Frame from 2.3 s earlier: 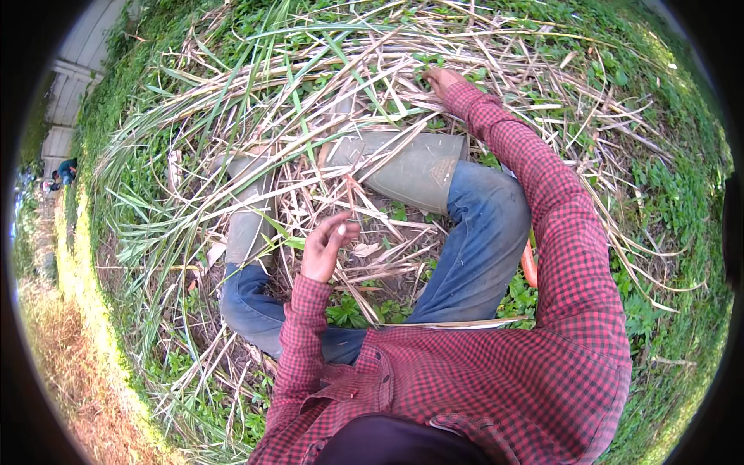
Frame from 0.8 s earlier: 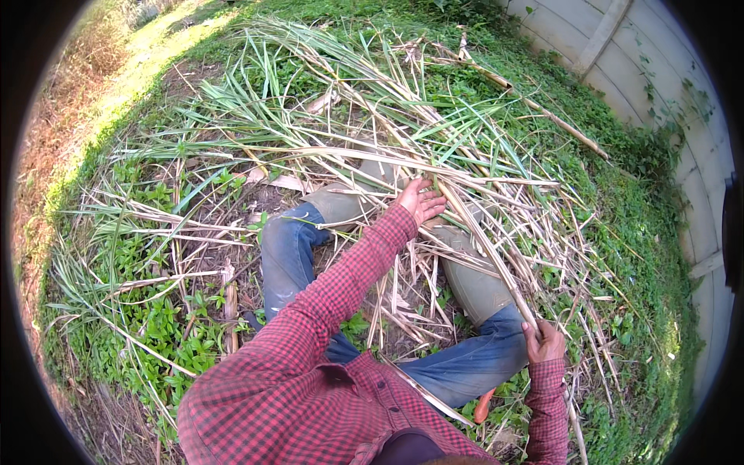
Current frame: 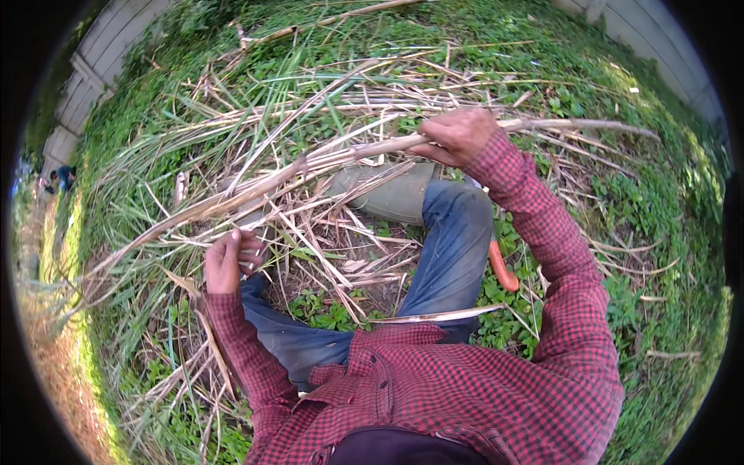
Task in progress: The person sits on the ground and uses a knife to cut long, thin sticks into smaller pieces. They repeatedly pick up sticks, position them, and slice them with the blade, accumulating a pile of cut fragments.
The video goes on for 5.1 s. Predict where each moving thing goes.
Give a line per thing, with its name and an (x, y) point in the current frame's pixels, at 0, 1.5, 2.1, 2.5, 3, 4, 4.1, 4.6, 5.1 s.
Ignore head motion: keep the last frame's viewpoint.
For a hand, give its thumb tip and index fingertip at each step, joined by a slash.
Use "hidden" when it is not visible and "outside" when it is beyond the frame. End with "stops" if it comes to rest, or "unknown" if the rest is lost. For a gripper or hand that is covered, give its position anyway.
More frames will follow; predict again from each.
machete with orange handle: (496, 250) (576, 249) (487, 221) (500, 207) (556, 192) (538, 188) (505, 214) (562, 206) (444, 224)
long cane stalk: (337, 159) (386, 183) (408, 232) (388, 234) (373, 242) (334, 265) (329, 268) (309, 278) (364, 239)
left hand: (234, 229)/(251, 238) (322, 223)/(315, 211) (356, 264)/(354, 247) (324, 271)/(322, 255) (266, 285)/(263, 268) (290, 276)/(289, 292) (290, 277)/(289, 292) (299, 286)/(293, 265) (325, 262)/(312, 271)
right hand: (414, 152)/(440, 137) (523, 301)/(530, 294) (509, 279)/(529, 272) (516, 262)/(534, 255) (550, 236)/(566, 237) (544, 241)/(558, 236) (537, 254)/(551, 243) (554, 238)/(570, 234) (487, 272)/(502, 259)

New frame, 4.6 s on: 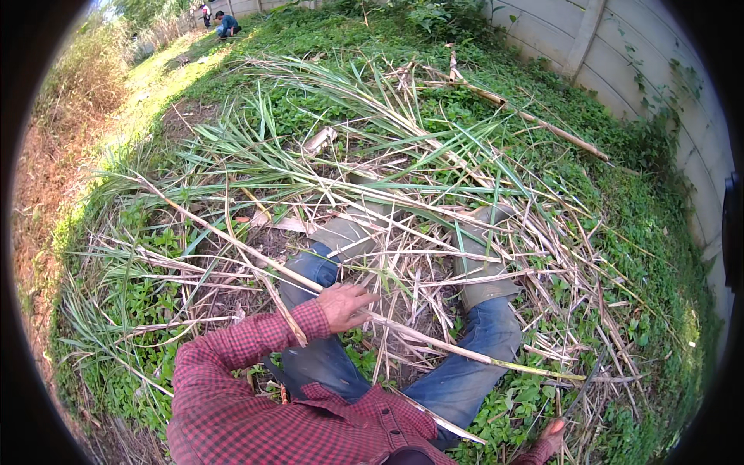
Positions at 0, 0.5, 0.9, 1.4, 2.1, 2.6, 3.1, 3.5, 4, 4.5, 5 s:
machete with orange handle: (580, 395) (492, 353) (588, 376) (595, 388) (594, 386) (588, 393) (525, 357) (553, 372) (548, 398) (558, 410) (578, 350)
long cane stalk: (372, 317) (435, 322) (429, 323) (418, 328) (429, 333) (408, 326) (440, 339) (453, 341) (449, 292) (453, 312) (473, 307)
left hand: (359, 317)/(367, 297) (396, 317)/(377, 314) (349, 304)/(327, 304) (285, 296)/(286, 285) (329, 301)/(319, 291) (261, 272)/(266, 258) (388, 333)/(382, 321) (380, 324)/(360, 325) (351, 286)/(353, 271) (410, 307)/(412, 296) (415, 295)/(387, 298)
right hand: (553, 415)/(566, 419) (496, 410)/(513, 408) (564, 407)/(570, 414) (565, 407)/(571, 416) (575, 412)/(580, 419) (562, 416)/(565, 425) (518, 407)/(531, 409) (529, 411)/(539, 415) (529, 421)/(535, 429) (516, 432)/(523, 437) (545, 395)/(558, 397)

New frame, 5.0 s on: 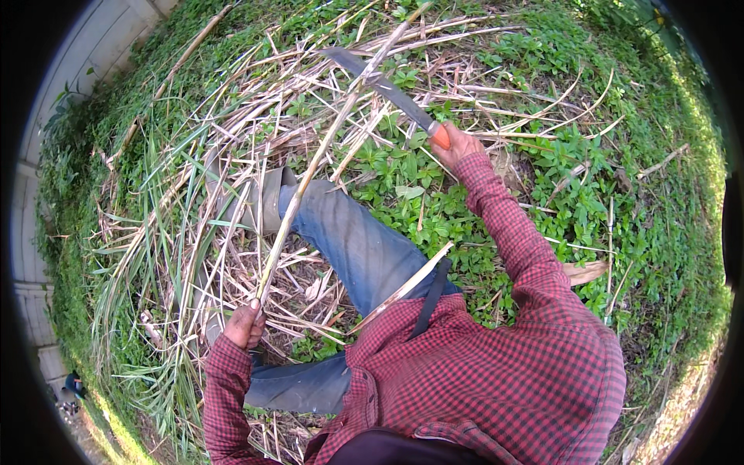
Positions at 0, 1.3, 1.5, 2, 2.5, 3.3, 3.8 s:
machete with orange handle: (393, 95) (348, 187) (426, 78) (476, 91) (482, 110) (397, 124) (417, 135)
long cane stalk: (285, 229) (298, 235) (313, 234) (318, 248) (286, 259) (315, 256) (344, 260)
left hand: (256, 297)/(257, 323) (270, 279)/(269, 309) (271, 314)/(271, 342) (270, 342)/(268, 361) (323, 181)/(314, 166) (298, 310)/(287, 314) (294, 340)/(297, 339)
right hand: (433, 148)/(444, 131) (414, 199)/(415, 175) (441, 137)/(456, 127) (472, 123)/(482, 122) (460, 168)/(467, 165) (430, 183)/(447, 168) (442, 192)/(458, 179)

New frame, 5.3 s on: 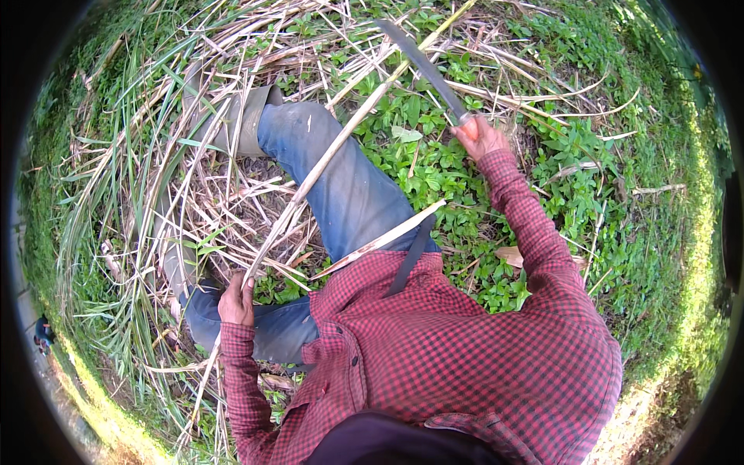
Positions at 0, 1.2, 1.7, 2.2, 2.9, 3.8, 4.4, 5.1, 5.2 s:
machete with orange handle: (432, 77) (471, 69) (423, 125) (327, 188) (372, 97) (384, 117) (488, 54) (416, 74) (465, 46)
long cane stalk: (301, 194) (308, 184) (291, 209) (264, 243) (297, 201) (297, 183) (313, 177) (314, 180) (319, 178)
left hand: (253, 279)/(248, 274) (265, 264)/(266, 261) (233, 281)/(237, 289) (192, 315)/(217, 300) (271, 257)/(261, 260) (269, 236)/(259, 238) (292, 215)/(283, 208) (285, 242)/(276, 246) (287, 241)/(278, 244)
right hand: (454, 129)/(475, 125) (473, 109)/(481, 115) (482, 174)/(487, 144) (403, 218)/(412, 186) (435, 153)/(453, 131) (443, 159)/(464, 143) (494, 96)/(512, 98) (460, 121)/(477, 111) (475, 92)/(492, 90)

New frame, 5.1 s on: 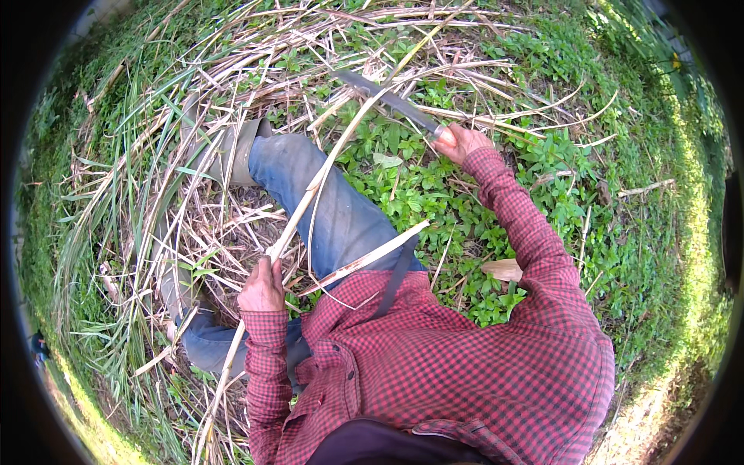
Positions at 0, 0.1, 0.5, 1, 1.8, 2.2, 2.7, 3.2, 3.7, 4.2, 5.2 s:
machete with orange handle: (395, 103) (440, 72) (434, 80) (373, 123) (426, 73) (422, 71) (357, 130) (382, 127) (423, 108) (438, 90) (467, 63)
long cane stalk: (302, 207) (308, 205) (294, 224) (290, 222) (284, 210) (270, 222) (282, 227) (291, 225) (291, 228) (291, 225) (288, 203)
left hand: (277, 265)/(268, 269) (279, 264)/(270, 267) (271, 268)/(260, 259) (250, 296)/(241, 306) (237, 291)/(229, 299) (239, 285)/(227, 284) (239, 298)/(245, 309) (244, 297)/(250, 311) (246, 302)/(243, 304) (244, 305)/(235, 300) (248, 276)/(244, 298)
right hand: (438, 144)/(455, 134) (452, 116)/(469, 112) (442, 116)/(461, 114) (411, 173)/(427, 160) (442, 111)/(462, 108) (431, 115)/(451, 112) (409, 171)/(428, 156) (434, 163)/(454, 146) (453, 158)/(475, 148) (446, 142)/(467, 140) (469, 116)/(488, 117)

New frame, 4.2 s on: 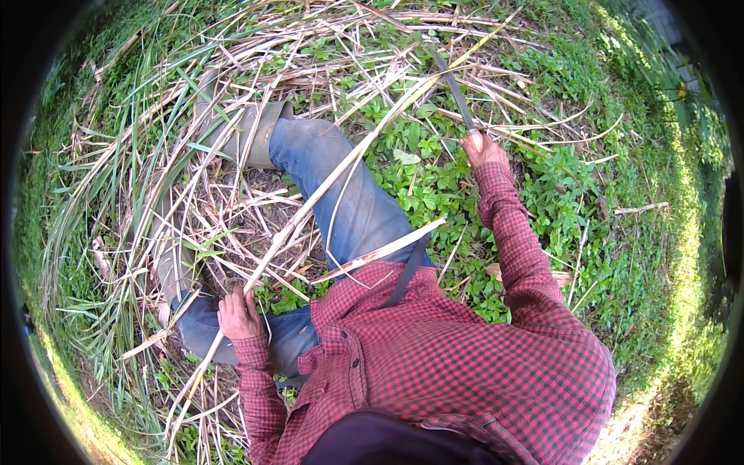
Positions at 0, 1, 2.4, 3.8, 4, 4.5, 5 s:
machete with orange handle: (457, 95) (486, 73) (410, 97) (363, 124) (327, 167) (406, 88) (427, 12)
long cane stalk: (302, 213) (304, 189) (282, 196) (279, 195) (291, 175) (317, 168) (314, 140)
left hand: (248, 292)/(239, 287) (257, 262)/(250, 284) (261, 219)/(258, 213) (248, 245)/(233, 254) (242, 247)/(231, 253) (238, 281)/(228, 289) (218, 290)/(212, 303)
right hand: (461, 146)/(479, 146) (483, 123)/(500, 126) (435, 161)/(451, 157) (414, 175)/(435, 161) (397, 198)/(417, 178) (421, 151)/(439, 147) (410, 90)/(415, 83)

